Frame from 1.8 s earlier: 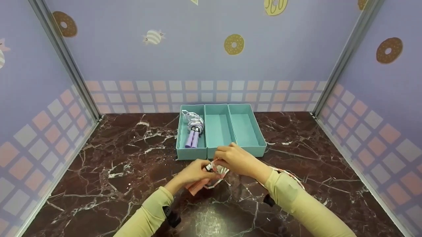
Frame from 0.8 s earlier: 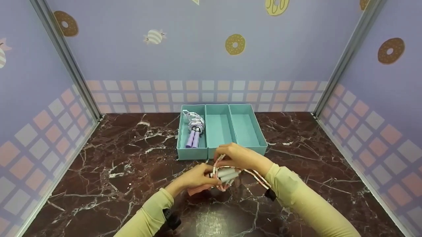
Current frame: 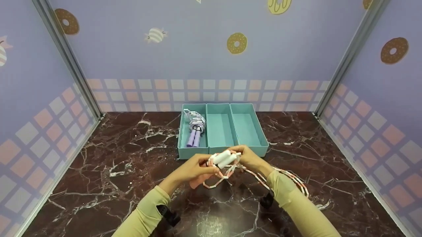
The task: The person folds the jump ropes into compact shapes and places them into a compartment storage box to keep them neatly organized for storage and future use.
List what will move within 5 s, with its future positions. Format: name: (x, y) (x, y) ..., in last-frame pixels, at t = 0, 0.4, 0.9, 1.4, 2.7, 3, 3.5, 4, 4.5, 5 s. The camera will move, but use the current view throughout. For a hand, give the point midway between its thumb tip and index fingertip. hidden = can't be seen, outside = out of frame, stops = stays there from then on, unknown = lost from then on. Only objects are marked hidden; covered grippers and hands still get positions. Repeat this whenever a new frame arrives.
pink and white beaded jump rope: (218, 162) (210, 149) (202, 141) (205, 143) (224, 182) (227, 185) (228, 175) (222, 158) (213, 145) (208, 142)
left hand: (217, 166) (208, 152) (200, 145) (201, 148) (218, 183) (223, 186) (220, 178) (219, 161) (210, 151) (206, 147)
right hand: (223, 156) (223, 160) (226, 165) (224, 171) (226, 170) (224, 165) (224, 157) (226, 157) (221, 158) (223, 164)

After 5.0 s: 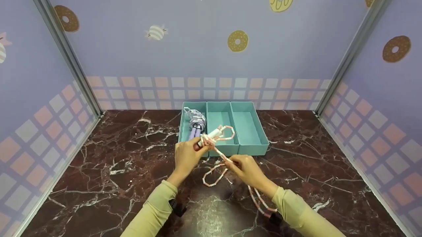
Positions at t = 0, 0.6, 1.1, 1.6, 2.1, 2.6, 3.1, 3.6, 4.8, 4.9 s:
pink and white beaded jump rope: (208, 140) (211, 147) (218, 165) (226, 177) (228, 174) (221, 155) (213, 141) (208, 134) (214, 157) (215, 162)
left hand: (207, 145) (207, 147) (211, 165) (219, 178) (223, 174) (217, 155) (211, 143) (203, 137) (206, 154) (207, 159)
right hand: (224, 162) (226, 165) (229, 165) (230, 163) (228, 159) (226, 149) (225, 149) (223, 157) (227, 161) (228, 162)

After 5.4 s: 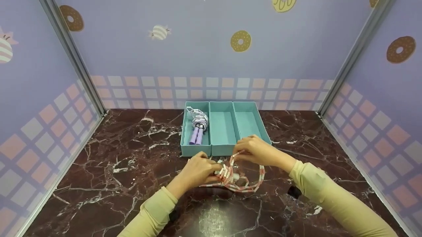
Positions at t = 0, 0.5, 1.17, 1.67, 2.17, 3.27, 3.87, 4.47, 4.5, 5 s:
pink and white beaded jump rope: (226, 174) (231, 178) (229, 168) (223, 153) (216, 144) (210, 137) (209, 139) (219, 159) (220, 162) (226, 172)
left hand: (218, 174) (223, 177) (222, 168) (218, 153) (212, 144) (205, 138) (202, 140) (211, 158) (212, 159) (217, 172)
right hand: (231, 157) (231, 157) (228, 153) (228, 156) (223, 157) (225, 165) (229, 165) (234, 157) stops

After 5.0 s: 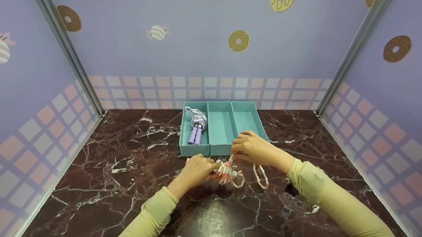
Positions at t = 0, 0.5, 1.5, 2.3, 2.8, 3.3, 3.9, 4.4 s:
pink and white beaded jump rope: (224, 172) (231, 183) (225, 151) (211, 139) (210, 139) (215, 151) (221, 169) (222, 175)
left hand: (215, 171) (224, 179) (219, 152) (204, 145) (203, 140) (207, 149) (213, 167) (214, 172)

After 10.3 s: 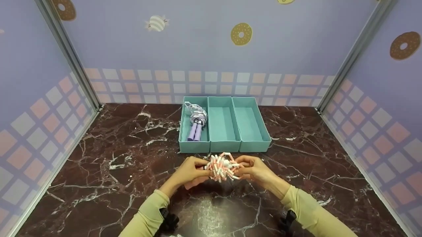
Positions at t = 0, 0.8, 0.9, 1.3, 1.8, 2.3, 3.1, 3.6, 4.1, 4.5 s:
pink and white beaded jump rope: (220, 167) (221, 169) (220, 170) (222, 171) (224, 166) (224, 162) (227, 165) (227, 159) (228, 165) (227, 166)
left hand: (212, 168) (214, 172) (215, 173) (214, 173) (215, 168) (216, 163) (220, 169) (220, 167) (221, 173) (220, 176)
right hand: (232, 166) (231, 164) (231, 165) (233, 168) (240, 159) (245, 150) (234, 149) (239, 145) (234, 152) (232, 151)

